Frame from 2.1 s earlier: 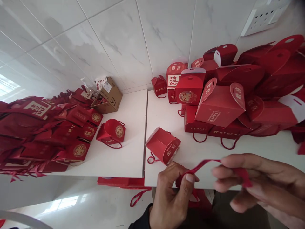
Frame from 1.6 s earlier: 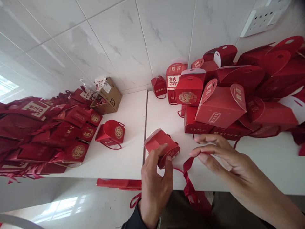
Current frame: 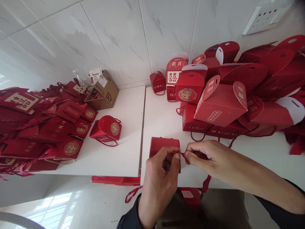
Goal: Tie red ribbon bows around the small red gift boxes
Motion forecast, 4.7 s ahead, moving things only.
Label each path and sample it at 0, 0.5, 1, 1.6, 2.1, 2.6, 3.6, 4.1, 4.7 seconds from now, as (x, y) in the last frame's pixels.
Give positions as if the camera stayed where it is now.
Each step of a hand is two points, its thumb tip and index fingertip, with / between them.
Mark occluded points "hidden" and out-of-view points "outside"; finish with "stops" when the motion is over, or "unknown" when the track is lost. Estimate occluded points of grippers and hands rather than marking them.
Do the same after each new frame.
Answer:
small red gift box with gold characters: (164, 151) (164, 152) (161, 155) (163, 156) (163, 154) (163, 154) (169, 159) (183, 170) (185, 172)
red satin ribbon: (185, 157) (187, 167) (184, 185) (148, 149) (176, 163) (187, 164) (200, 152) (164, 152) (173, 165)
left hand: (178, 153)/(182, 154) (174, 152)/(176, 157) (144, 149)/(147, 144) (139, 141)/(141, 147) (118, 147)/(121, 156) (143, 142)/(147, 138) (151, 141)/(151, 141) (182, 143)/(180, 161) (179, 154)/(195, 152)
right hand: (185, 154)/(199, 165) (181, 145)/(176, 142) (159, 147)/(161, 158) (161, 139)/(159, 139) (182, 166)/(178, 168) (194, 161)/(193, 171) (222, 142)/(215, 148) (171, 136)/(168, 133) (191, 142)/(180, 143)

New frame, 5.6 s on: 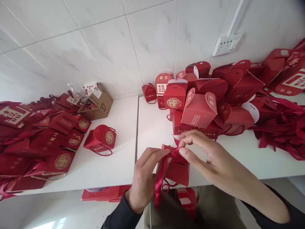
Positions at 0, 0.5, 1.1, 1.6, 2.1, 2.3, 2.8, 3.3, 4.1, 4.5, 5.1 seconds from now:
red satin ribbon: (168, 159) (177, 162) (179, 160) (179, 160) (177, 159) (173, 155) (174, 152) (177, 148) (178, 150) (177, 151) (175, 154)
left hand: (166, 159)/(170, 153) (154, 162)/(158, 173) (147, 155)/(151, 154) (160, 156)/(156, 151) (155, 148)/(157, 151) (165, 146)/(164, 147) (175, 148)/(167, 139) (177, 152)/(180, 154) (179, 153)/(178, 164) (179, 152)/(177, 165) (176, 155)/(184, 155)
right hand: (181, 149)/(181, 152) (207, 154)/(206, 162) (212, 147)/(213, 151) (198, 160)/(194, 157) (192, 155)/(191, 162) (185, 150)/(184, 151) (176, 147)/(173, 147) (178, 146)/(176, 145) (179, 149)/(178, 150) (179, 150)/(179, 151) (180, 152)/(175, 152)

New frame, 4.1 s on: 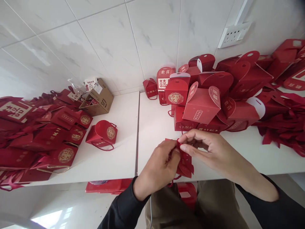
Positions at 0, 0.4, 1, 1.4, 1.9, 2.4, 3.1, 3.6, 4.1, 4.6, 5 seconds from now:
left hand: (179, 148)/(178, 159) (180, 147)/(178, 159) (176, 150)/(184, 150) (171, 137)/(172, 142) (175, 144)/(180, 152) (178, 145)/(181, 155) (182, 140)/(179, 156) (179, 139)/(178, 156) (179, 141)/(180, 146) (177, 140)/(181, 145) (179, 149)/(181, 144)
right hand: (180, 144)/(178, 145) (180, 145)/(180, 146) (181, 147)/(176, 147) (184, 147)/(185, 150) (182, 145)/(178, 146) (178, 145)/(176, 146) (180, 144)/(176, 135) (185, 143)/(182, 137) (182, 150)/(180, 135) (182, 149)/(177, 147) (181, 145)/(177, 139)

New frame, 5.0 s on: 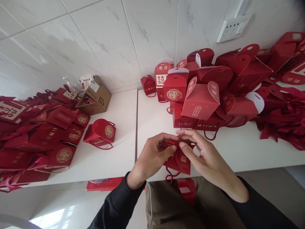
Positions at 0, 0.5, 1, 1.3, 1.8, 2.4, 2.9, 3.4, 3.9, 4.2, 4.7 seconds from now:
red satin ribbon: (175, 146) (179, 152) (175, 148) (175, 149) (178, 149) (177, 149) (177, 148) (176, 150) (176, 150) (177, 149) (181, 148)
left hand: (178, 146)/(180, 141) (172, 146)/(176, 147) (171, 147)/(174, 150) (169, 147)/(174, 150) (171, 148)/(175, 150) (172, 150)/(175, 153) (168, 152)/(176, 153) (164, 161)/(167, 151) (161, 163)/(163, 151) (164, 160)/(168, 163) (170, 169)/(176, 173)
right hand: (180, 142)/(176, 136) (177, 141)/(171, 141) (176, 146)/(178, 151) (176, 142)/(178, 150) (176, 144)/(180, 152) (177, 145)/(182, 150) (185, 142)/(188, 146) (187, 142)/(189, 145) (188, 135)/(188, 136) (182, 146)/(184, 150) (182, 137)/(185, 142)

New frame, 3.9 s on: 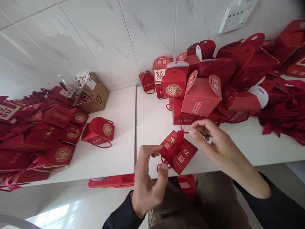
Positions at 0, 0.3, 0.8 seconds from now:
left hand: (160, 161)/(162, 149) (163, 158)/(168, 161) (169, 168)/(175, 171)
right hand: (188, 132)/(188, 133) (182, 143)/(184, 148) (181, 134)/(184, 139)

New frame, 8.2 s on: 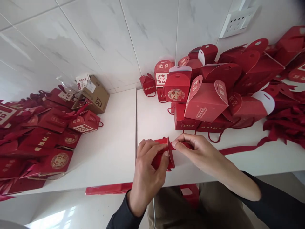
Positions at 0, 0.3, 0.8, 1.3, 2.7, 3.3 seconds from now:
small red gift box with gold emblem: (162, 154) (162, 154) (159, 156) (156, 158) (164, 155) (164, 160)
red satin ribbon: (236, 149) (234, 151) (224, 154) (225, 156) (176, 147) (177, 145)
left hand: (165, 151)/(170, 148) (161, 151)/(165, 154) (150, 158)/(144, 145) (143, 157)/(141, 147) (140, 157)/(149, 159) (143, 151)/(146, 144)
right hand: (171, 141)/(174, 151) (170, 140)/(169, 142) (157, 146)/(158, 152) (151, 151)/(154, 157) (189, 153)/(186, 151) (199, 149)/(187, 145)

